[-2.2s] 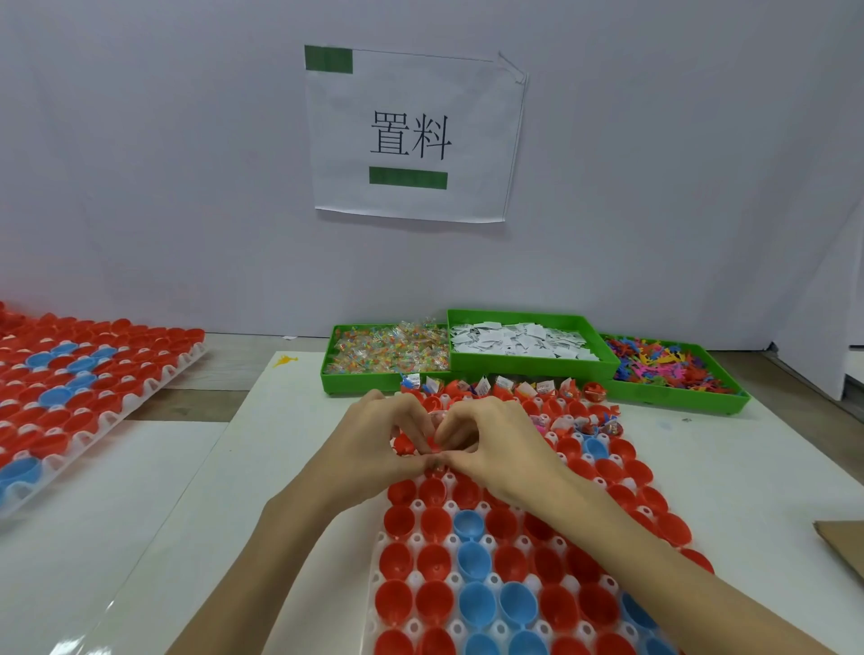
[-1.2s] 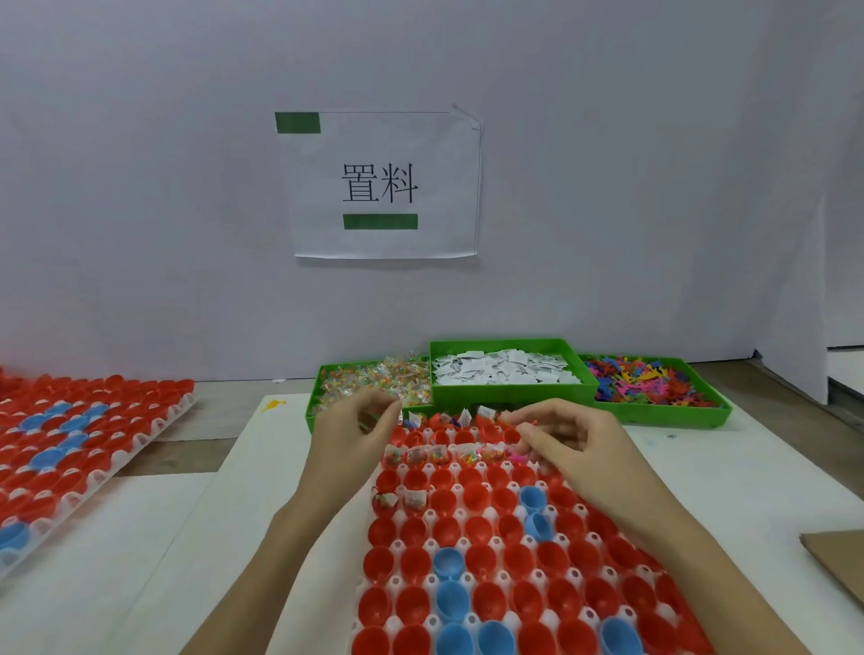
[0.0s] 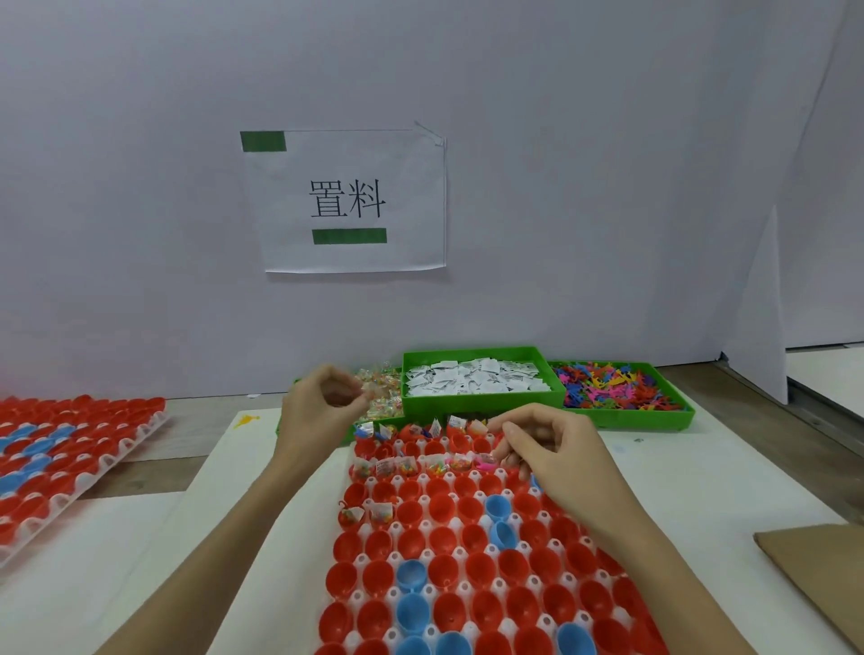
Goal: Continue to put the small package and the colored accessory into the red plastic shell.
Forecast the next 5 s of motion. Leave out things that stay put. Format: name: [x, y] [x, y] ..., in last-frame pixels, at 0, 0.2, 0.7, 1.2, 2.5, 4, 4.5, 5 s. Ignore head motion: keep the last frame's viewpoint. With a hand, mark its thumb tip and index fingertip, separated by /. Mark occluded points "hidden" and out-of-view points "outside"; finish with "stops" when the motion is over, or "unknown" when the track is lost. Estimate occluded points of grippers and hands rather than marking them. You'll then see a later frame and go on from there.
small clear package: [365, 393] [366, 418] [377, 462] [371, 458] [405, 479] [404, 479] [412, 489] [412, 453]
folded white paper slip: hidden hidden hidden [481, 375] [403, 500] [403, 503] [407, 479] [411, 456]
pinkish-red plastic accessory: hidden hidden hidden hidden hidden [420, 490] [419, 486] [422, 451]
left hand: [371, 396]/[360, 388] [363, 428]/[368, 405] [379, 466]/[383, 447] [376, 464]/[380, 442] [400, 485]/[408, 471] [403, 491]/[407, 478] [402, 497]/[411, 476] [415, 460]/[417, 451]
right hand: [508, 427]/[490, 428] [517, 418]/[501, 415] [478, 386]/[491, 379] [477, 374]/[484, 374] [450, 457]/[452, 446] [432, 495]/[415, 471] [419, 503]/[410, 469] [420, 457]/[421, 441]

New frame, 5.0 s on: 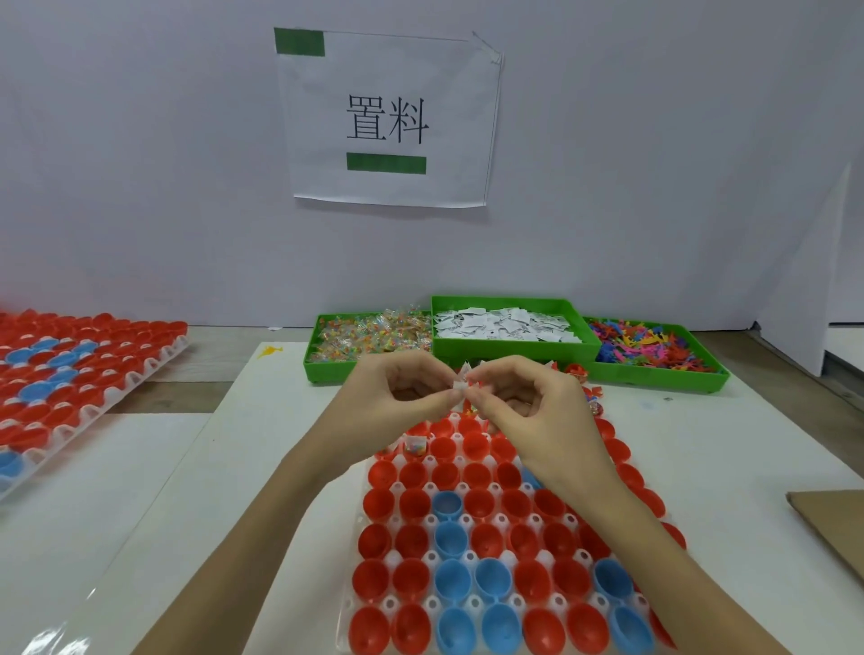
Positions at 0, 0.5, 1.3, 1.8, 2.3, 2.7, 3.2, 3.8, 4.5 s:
small clear package: [460, 386] [449, 396] [438, 437] [443, 439] [442, 445] stops
folded white paper slip: [459, 389] [448, 399] hidden hidden hidden hidden [446, 444] stops
left hand: [462, 394]/[465, 385] [444, 395]/[449, 391] [443, 439]/[447, 427] [445, 437]/[447, 430] [443, 438]/[443, 428] [441, 441]/[441, 432] [391, 365]/[398, 368] [370, 349]/[370, 354] [345, 340]/[359, 330]
right hand: [467, 391]/[469, 375] [465, 399]/[472, 381] [439, 440]/[443, 432] [452, 430]/[446, 423] [452, 439]/[452, 436] [451, 436]/[445, 437] [547, 373]/[533, 383] [564, 370]/[553, 388] [558, 378]/[548, 392]

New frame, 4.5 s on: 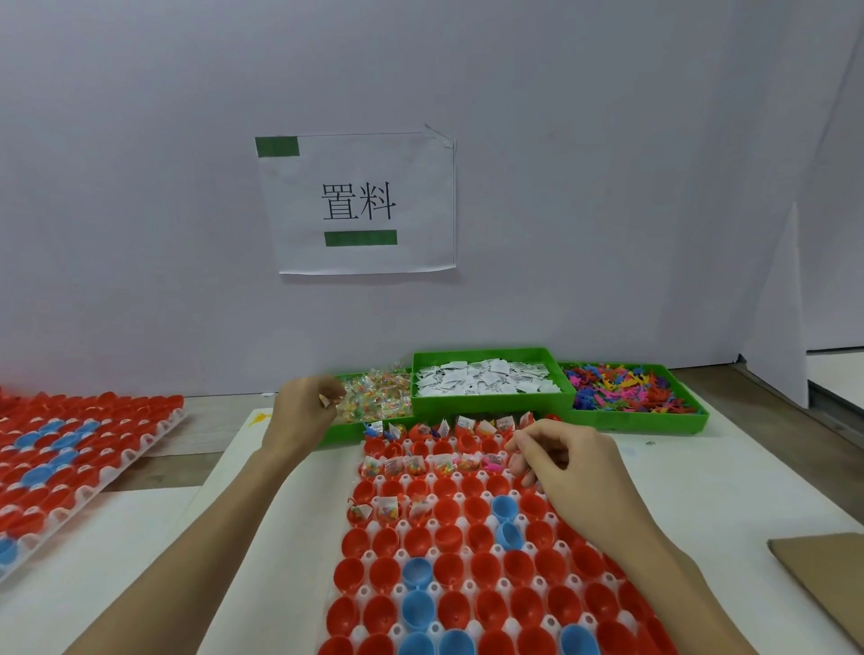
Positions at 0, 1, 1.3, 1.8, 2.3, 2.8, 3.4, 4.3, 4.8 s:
small clear package: [337, 397] [370, 460] [385, 461] [379, 459] [419, 478] [417, 478] [410, 483] [411, 484] [425, 489]
folded white paper slip: hidden hidden hidden [481, 370] [421, 501] [417, 493] [411, 497] [411, 496] [424, 505]
blue plastic accessory: hidden hidden hidden hidden hidden hidden hidden [604, 386] [438, 503]
left hand: [328, 405]/[341, 394] [382, 461]/[378, 449] [380, 460]/[382, 451] [382, 457]/[382, 458] [422, 481]/[424, 464] [413, 478]/[416, 457] [406, 477]/[411, 464] [405, 477]/[410, 466] [424, 489]/[416, 473]
right hand: [518, 436]/[509, 450] [503, 378]/[477, 363] [487, 387]/[486, 377] [489, 367]/[480, 368] [421, 494]/[420, 472] [499, 405]/[491, 405] [587, 403]/[591, 403] [614, 384]/[612, 383] [446, 492]/[444, 495]

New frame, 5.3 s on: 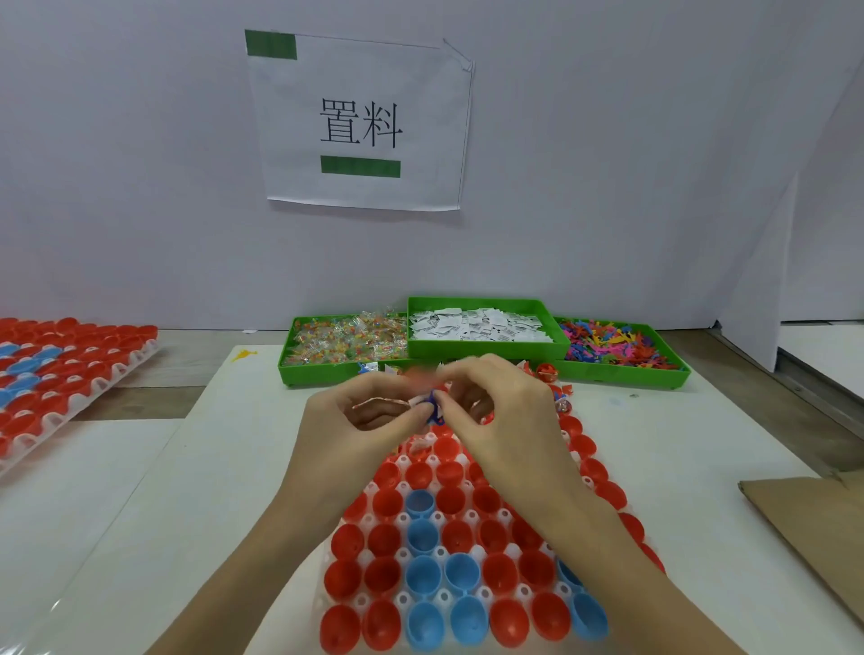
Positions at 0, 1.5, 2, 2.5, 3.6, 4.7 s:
small clear package: [425, 405] [443, 433] [446, 439] [442, 446] stops
folded white paper slip: [420, 402] [447, 433] [448, 438] stops
blue plastic accessory: [435, 408] [455, 434] hidden hidden [457, 436] [457, 436]
left hand: [432, 408]/[428, 388] [437, 447]/[446, 435] [426, 458]/[442, 442] [398, 474]/[430, 447] [337, 346]/[343, 331] [386, 393]/[383, 389]
right hand: [437, 395]/[434, 380] [447, 429]/[441, 426] [451, 434]/[442, 431] [455, 440]/[449, 440] [505, 408]/[486, 406] [525, 385]/[506, 379]

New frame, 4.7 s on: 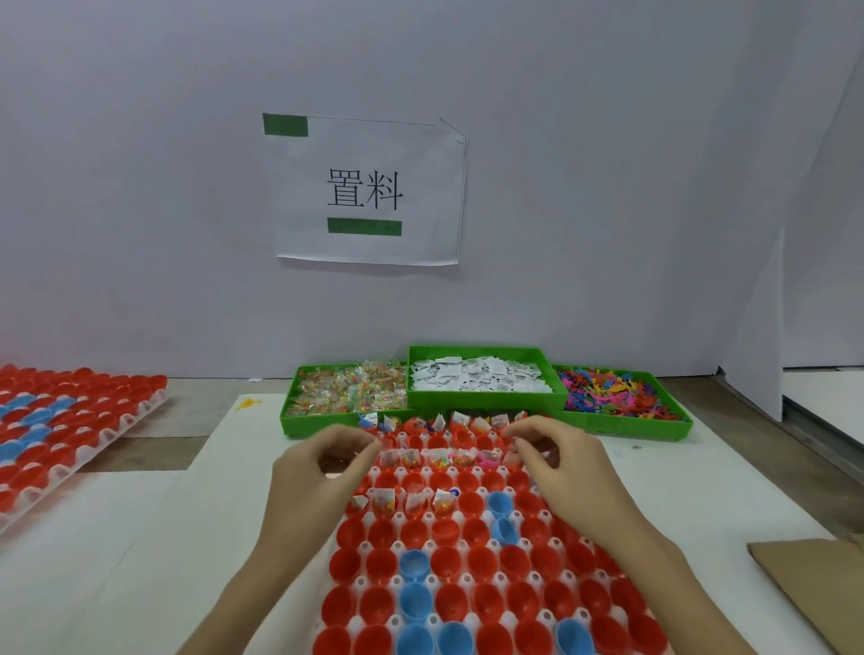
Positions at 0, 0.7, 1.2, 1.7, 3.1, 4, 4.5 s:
small clear package: [377, 439] [386, 463] [382, 456] [381, 457] [396, 469] [394, 468] [416, 477]
folded white paper slip: hidden hidden [481, 369] [486, 364] [395, 483] [393, 479] [412, 488]
purple plastic accessory: hidden hidden hidden hidden hidden [584, 384] [431, 481]
left hand: [381, 448]/[379, 445] [385, 471]/[378, 470] [380, 469]/[376, 459] [382, 472]/[378, 460] [396, 486]/[404, 473] [397, 480]/[404, 467] [418, 497]/[415, 476]
right hand: [521, 439]/[501, 433] [476, 383]/[477, 378] [483, 373]/[486, 377] [490, 361]/[490, 365] [593, 388]/[591, 386] [583, 385]/[592, 382] [434, 484]/[429, 473]

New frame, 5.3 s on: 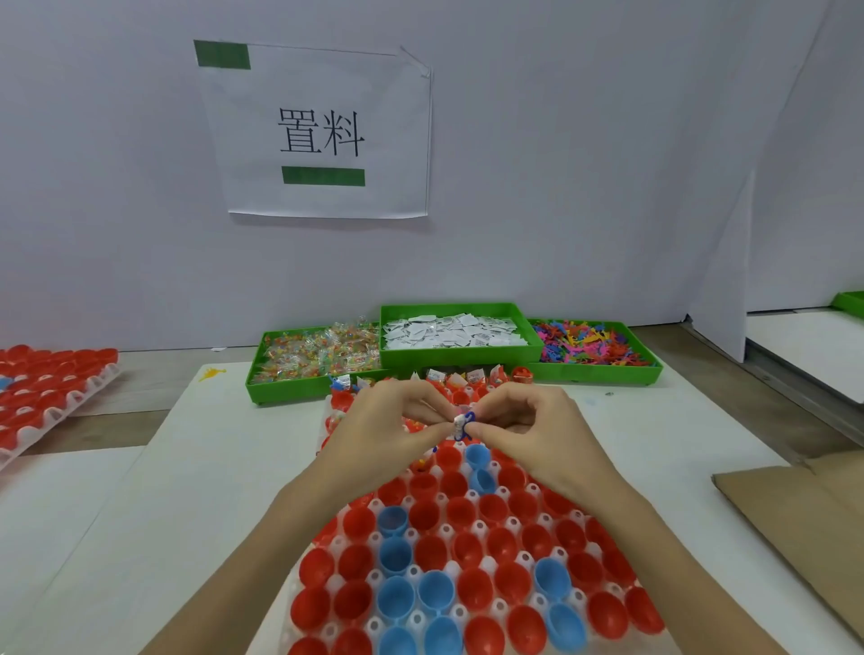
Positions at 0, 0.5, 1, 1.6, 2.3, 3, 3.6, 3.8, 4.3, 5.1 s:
small clear package: [456, 425] [445, 447] [444, 455] stops
folded white paper slip: [458, 427] [445, 447] hidden hidden [443, 457] stops
purple plastic accessory: [467, 423] [452, 446] [450, 458] stops
small clear package: hidden hidden hidden hidden hidden hidden hidden hidden [313, 346] [370, 423]
left hand: [459, 425]/[460, 419] [443, 440]/[449, 438] [450, 444]/[451, 444] [451, 436]/[455, 428] [445, 432]/[446, 435] [447, 432]/[452, 433] [312, 364]/[319, 356] [311, 365]/[317, 366] [313, 351]/[310, 343] [366, 435]/[371, 409]
right hand: [466, 429]/[469, 419] [449, 454]/[457, 446] [454, 449]/[449, 447] [457, 451]/[451, 439] [457, 460]/[451, 454] [472, 433]/[452, 430] [504, 399]/[491, 397] [507, 399]/[492, 399] [510, 400]/[495, 400] [483, 327]/[487, 325]

